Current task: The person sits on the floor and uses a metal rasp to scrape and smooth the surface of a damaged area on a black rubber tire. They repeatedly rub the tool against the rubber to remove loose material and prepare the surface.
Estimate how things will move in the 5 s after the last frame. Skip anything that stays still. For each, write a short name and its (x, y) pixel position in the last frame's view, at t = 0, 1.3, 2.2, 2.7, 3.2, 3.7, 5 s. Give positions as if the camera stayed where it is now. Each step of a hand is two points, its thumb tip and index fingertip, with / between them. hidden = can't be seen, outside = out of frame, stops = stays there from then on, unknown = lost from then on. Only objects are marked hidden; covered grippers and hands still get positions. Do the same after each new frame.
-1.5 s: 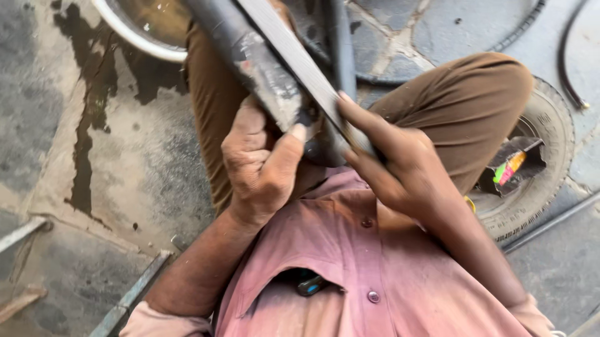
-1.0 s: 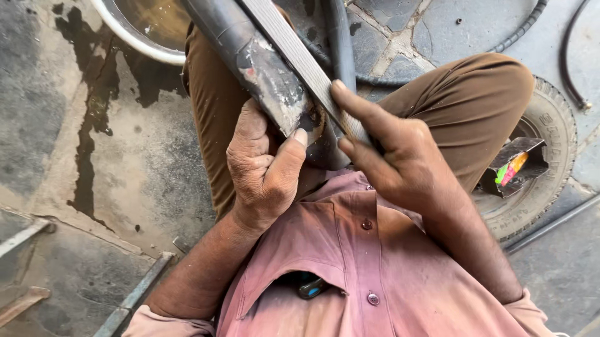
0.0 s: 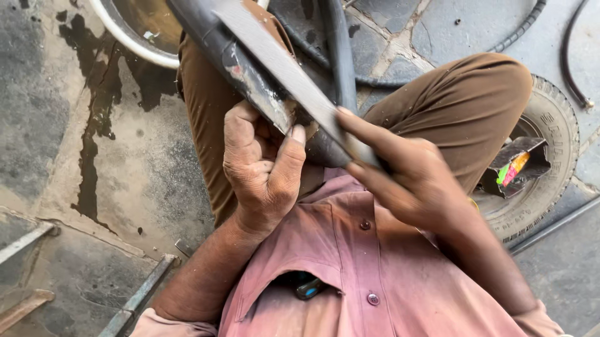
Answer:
black rubber inner tube: (221, 45) (224, 51) (227, 49) (228, 52) (236, 46) (229, 48) (253, 76)
flat metal rasp: (286, 73) (279, 73) (292, 75) (292, 73) (297, 66) (292, 66) (307, 52)
left hand: (294, 133)/(276, 103) (294, 135)/(278, 113) (299, 134)/(290, 117) (297, 136)/(291, 113) (298, 136)/(291, 102) (298, 142)/(278, 101) (285, 174)/(270, 121)
right hand: (358, 171)/(349, 114) (346, 166)/(338, 106) (354, 172)/(348, 117) (346, 162)/(341, 107) (347, 154)/(345, 96) (348, 153)/(343, 95) (310, 124)/(297, 81)

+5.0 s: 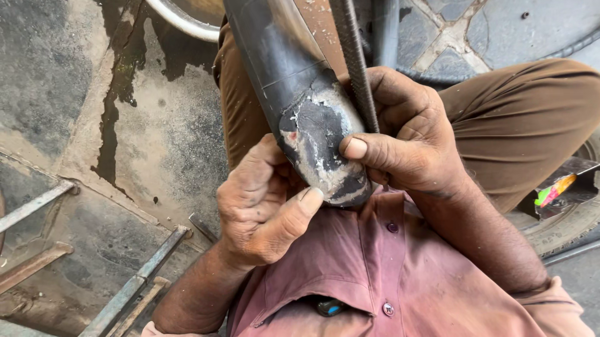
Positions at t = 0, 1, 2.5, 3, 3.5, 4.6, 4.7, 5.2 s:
black rubber inner tube: (292, 82) (295, 81) (290, 70) (268, 81) (282, 87) (288, 78) (289, 78) (295, 79)
flat metal rasp: (356, 61) (348, 57) (350, 65) (433, 71) (407, 87) (416, 86) stops
left hand: (314, 193)/(305, 133) (347, 174)/(297, 132) (316, 164)/(275, 132) (287, 152)/(294, 132) (308, 167)/(317, 146) (322, 148)/(323, 129) stops
right hand: (349, 143)/(338, 89) (339, 134)/(325, 104) (325, 124)/(323, 88) (368, 137)/(383, 104) (351, 156)/(361, 120) (355, 136)/(361, 113) (350, 136)/(363, 110) (356, 130)/(369, 106)

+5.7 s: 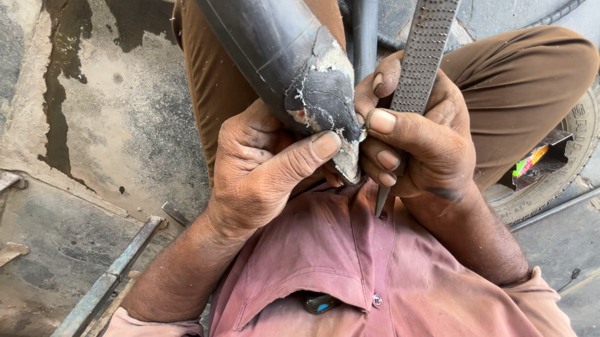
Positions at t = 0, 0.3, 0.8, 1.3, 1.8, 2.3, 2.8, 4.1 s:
black rubber inner tube: (289, 54) (281, 50) (270, 48) (256, 47) (257, 22) (252, 13) (252, 13) (274, 3)
flat metal rasp: (420, 66) (415, 68) (437, 64) (461, 61) (454, 56) (427, 47) (429, 38) (393, 52)
left hand: (323, 139)/(326, 119) (318, 141)/(322, 117) (313, 141)/(315, 119) (302, 144)/(303, 116) (303, 146)/(308, 130) (310, 141)/(289, 112) (318, 135)/(282, 98) (371, 120)/(314, 84)
right hand: (387, 117)/(391, 91) (390, 113)/(389, 89) (380, 122)/(394, 97) (445, 88)/(438, 77) (416, 96)/(415, 78) (398, 109)/(387, 90) (399, 115)/(385, 96) (362, 126)/(355, 97)

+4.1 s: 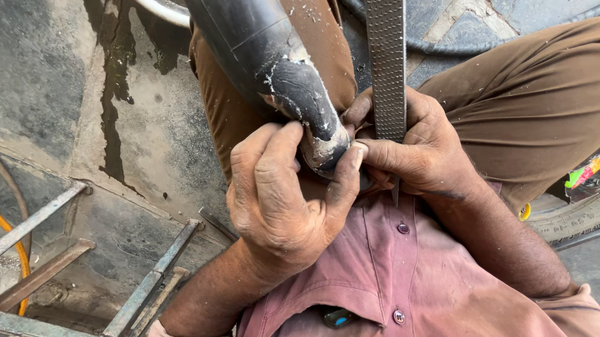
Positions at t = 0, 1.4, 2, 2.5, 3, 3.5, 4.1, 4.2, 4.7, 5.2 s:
black rubber inner tube: (262, 39) (264, 57) (265, 34) (256, 51) (262, 33) (248, 30) (278, 39) (269, 34) (256, 29) (280, 42)
flat metal rasp: (388, 70) (477, 77) (393, 96) (355, 106) (351, 84) (341, 82) (384, 112) (367, 101) (347, 85) (361, 79)
left hand: (360, 146)/(294, 120) (314, 166)/(306, 129) (322, 165)/(305, 123) (329, 169)/(319, 129) (338, 160)/(322, 114) (335, 150)/(322, 113) (340, 158)/(330, 126) (341, 154)/(333, 124) (337, 151)/(329, 117) (346, 160)/(336, 117)
right hand: (361, 147)/(354, 117) (396, 163)/(400, 119) (410, 198)/(396, 114) (408, 223)/(416, 162) (395, 188)/(409, 135) (393, 191)/(407, 121) (428, 231)/(437, 154) (410, 225)/(420, 151) (402, 206)/(410, 136) (398, 188)/(418, 118)

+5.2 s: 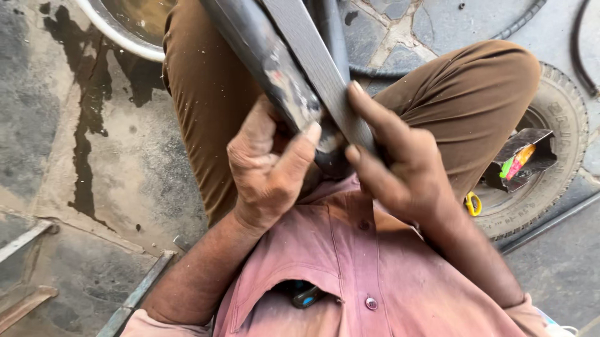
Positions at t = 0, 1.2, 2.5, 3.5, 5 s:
black rubber inner tube: (253, 42) (242, 45) (276, 81) (288, 67) (290, 69)
flat metal rasp: (319, 67) (317, 88) (333, 48) (349, 50) (354, 60)
left hand: (313, 129)/(301, 93) (309, 141)/(296, 104) (284, 129)/(280, 103) (355, 140)/(317, 102) (312, 130)/(313, 96)
right hand: (361, 157)/(366, 94) (375, 183)/(367, 120) (335, 93)/(303, 67) (343, 101)/(314, 61) (330, 108)/(318, 64)

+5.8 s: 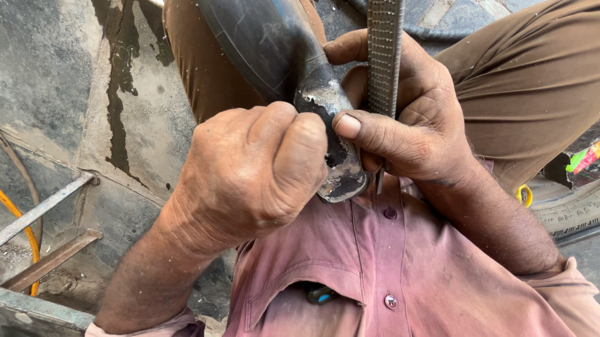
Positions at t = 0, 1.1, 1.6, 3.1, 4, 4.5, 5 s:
black rubber inner tube: (300, 66) (299, 67) (290, 69) (247, 1) outside outside outside
flat metal rasp: (383, 56) (382, 61) (381, 53) outside (371, 108) (347, 61) (326, 2)
left hand: (322, 137)/(308, 122) (349, 186)/(341, 146) (323, 180)/(261, 127) (355, 176)/(346, 124) (339, 127)/(326, 116) (335, 118)/(319, 89) (338, 128)/(319, 65)
right hand: (341, 122)/(337, 54) (348, 114)/(339, 58) (346, 116)/(335, 56) (452, 129)/(457, 75) (418, 219)/(429, 162) (410, 191)/(413, 133) (390, 144)/(394, 78)

